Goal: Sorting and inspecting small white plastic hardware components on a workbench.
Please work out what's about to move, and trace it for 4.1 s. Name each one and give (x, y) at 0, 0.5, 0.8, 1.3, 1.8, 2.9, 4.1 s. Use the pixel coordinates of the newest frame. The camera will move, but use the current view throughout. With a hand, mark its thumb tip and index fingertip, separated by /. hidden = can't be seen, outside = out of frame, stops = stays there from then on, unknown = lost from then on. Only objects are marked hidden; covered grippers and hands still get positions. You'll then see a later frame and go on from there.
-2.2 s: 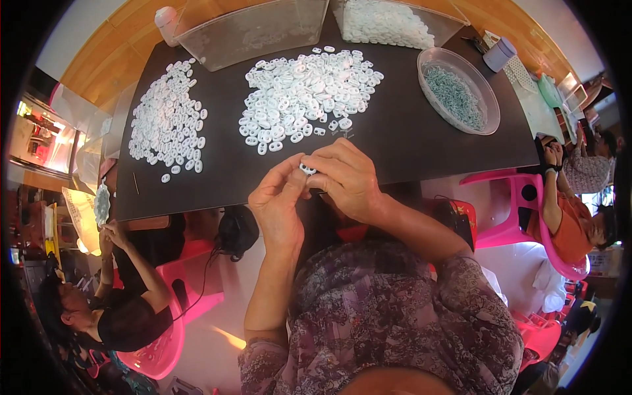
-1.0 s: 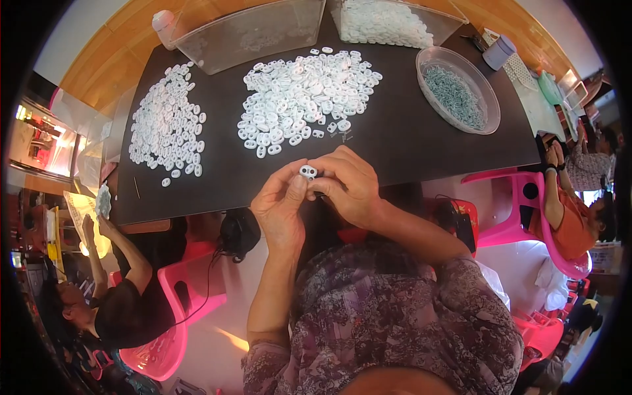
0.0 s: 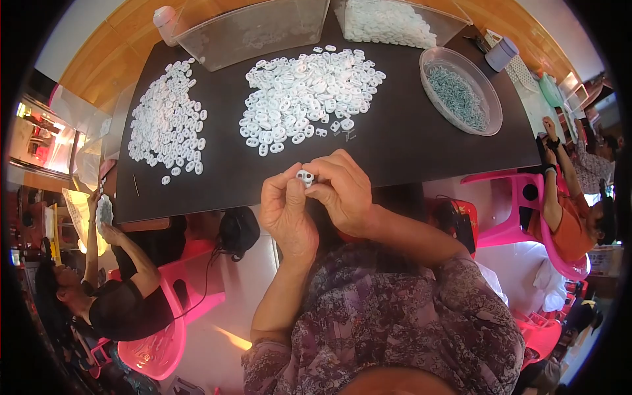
white oval two-hole plastic assembly: (305, 178) (305, 180) (306, 179) (301, 185) (304, 191) (337, 134) hidden
left hand: (292, 180)/(294, 169) (294, 186)/(296, 175) (293, 183)/(297, 175) (288, 190)/(292, 181) (292, 195)/(296, 188) (290, 174)/(290, 162) (306, 142)/(307, 133)
right hand: (309, 185)/(312, 169) (307, 185)/(311, 171) (307, 183)/(310, 170) (301, 193)/(306, 175) (299, 196)/(306, 181) (347, 136)/(347, 130) (382, 7)/(382, 3)

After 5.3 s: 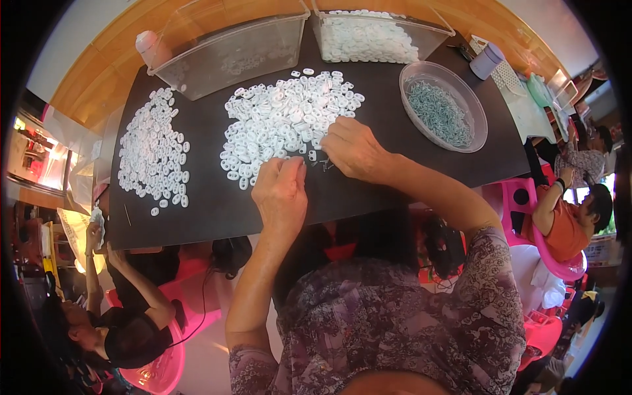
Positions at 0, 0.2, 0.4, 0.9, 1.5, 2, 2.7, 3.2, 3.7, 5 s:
white oval plastic assembly: (315, 155) (314, 155) (311, 156) (307, 173) hidden hidden hidden hidden hidden hidden
left hand: (301, 169)/(300, 163) (310, 164)/(308, 155) (309, 163)/(309, 152) (302, 175)/(300, 162) (293, 177)/(291, 168) (298, 176)/(298, 165) (305, 180)/(306, 171) (292, 171)/(292, 164) (314, 185)/(313, 185) (303, 174)/(306, 173)
right hand: (330, 149)/(329, 147) (327, 156)/(325, 151) (327, 174)/(323, 163) (319, 172)/(316, 169) (387, 23)/(389, 28) outside (335, 169)/(335, 164) (336, 165)/(339, 164) (320, 185)/(321, 179) (323, 176)/(322, 167)

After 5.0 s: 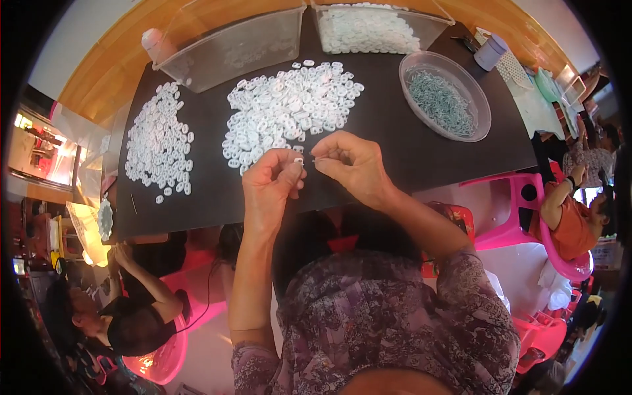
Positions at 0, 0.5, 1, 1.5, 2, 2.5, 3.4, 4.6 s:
small white two-hole plastic plate: (298, 161) (292, 181) (288, 184) (284, 187) (286, 191) (279, 191) (285, 184) (278, 179)
small metal pin: (314, 160) (298, 181) (294, 184) (290, 187) (290, 189) (284, 191) (291, 184) (284, 180)
left hand: (299, 161)/(302, 160) (292, 181)/(294, 179) unknown
right hand: (319, 164)/(318, 155) (303, 181)/(301, 174) unknown

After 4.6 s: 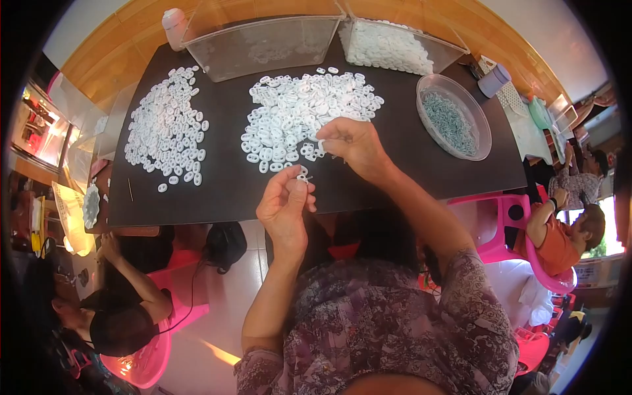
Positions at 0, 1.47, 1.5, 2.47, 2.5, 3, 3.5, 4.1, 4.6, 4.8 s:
small white two-hole plastic plate: (301, 178) (306, 185) (306, 185) (309, 190) (309, 190) (310, 190) (319, 187) (336, 183) (352, 186) (354, 186)
white oval plastic cover: (322, 145) (319, 185) (320, 185) (322, 178) (322, 178) (320, 182) (322, 183) (337, 180) (352, 181) (354, 182)
left hand: (301, 179)/(302, 171) (303, 185)/(304, 181) (303, 185)/(305, 181) (310, 192)/(307, 180) (310, 191)/(308, 180) (312, 192)/(311, 183) (320, 190)/(317, 175) (329, 182)/(328, 174) (348, 186)/(344, 170) (351, 188)/(346, 171)
right hand: (326, 144)/(322, 137) (326, 187)/(321, 179) (327, 188)/(321, 180) (332, 179)/(327, 170) (331, 179)/(327, 170) (328, 182)/(323, 174) (332, 184)/(325, 179) (345, 192)/(347, 175) (357, 192)/(363, 175) (358, 192)/(364, 176)

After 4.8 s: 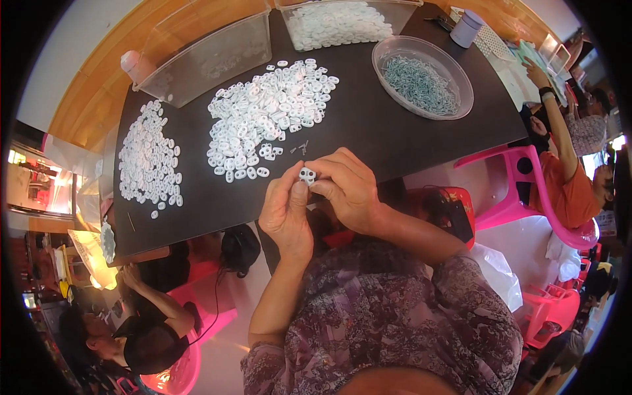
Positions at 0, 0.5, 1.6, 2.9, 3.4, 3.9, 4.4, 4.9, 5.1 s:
left hand: (304, 182)/(298, 165) (302, 181)/(296, 165) (307, 189)/(303, 176) (295, 191)/(297, 182) (289, 187)/(289, 177) (279, 165)/(283, 151) (280, 160)/(286, 155) (277, 149)/(277, 151) (277, 149)/(276, 150)
right hand: (315, 183)/(314, 167) (314, 182)/(309, 164) (319, 181)/(312, 171) (305, 192)/(309, 175) (301, 187)/(304, 175) (355, 8)/(357, 2) outside (316, 70)/(318, 68) (313, 112)/(317, 111)

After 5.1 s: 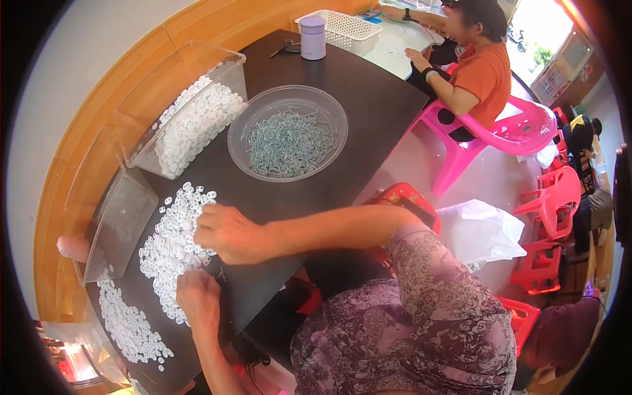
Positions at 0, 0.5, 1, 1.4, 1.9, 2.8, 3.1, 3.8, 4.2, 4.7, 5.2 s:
small metal pin: hidden hidden hidden hidden hidden (231, 283) (240, 284) (245, 259) stops
left hand: (208, 281)/(207, 283) (206, 281)/(201, 282) (214, 279)/(205, 276) (214, 280)/(215, 281) (206, 278)/(203, 278) (230, 286)/(226, 291) (240, 289)/(233, 291) (208, 314)/(203, 305) (208, 301)/(203, 295) (199, 315)/(194, 308) (208, 299)/(205, 289)
right hand: (208, 244)/(210, 243) (210, 278)/(211, 275) (214, 272)/(215, 272) (221, 275)/(221, 273) (227, 254)/(224, 254) (237, 280)/(238, 279) (244, 280)/(246, 278) (249, 257)/(250, 255) stops

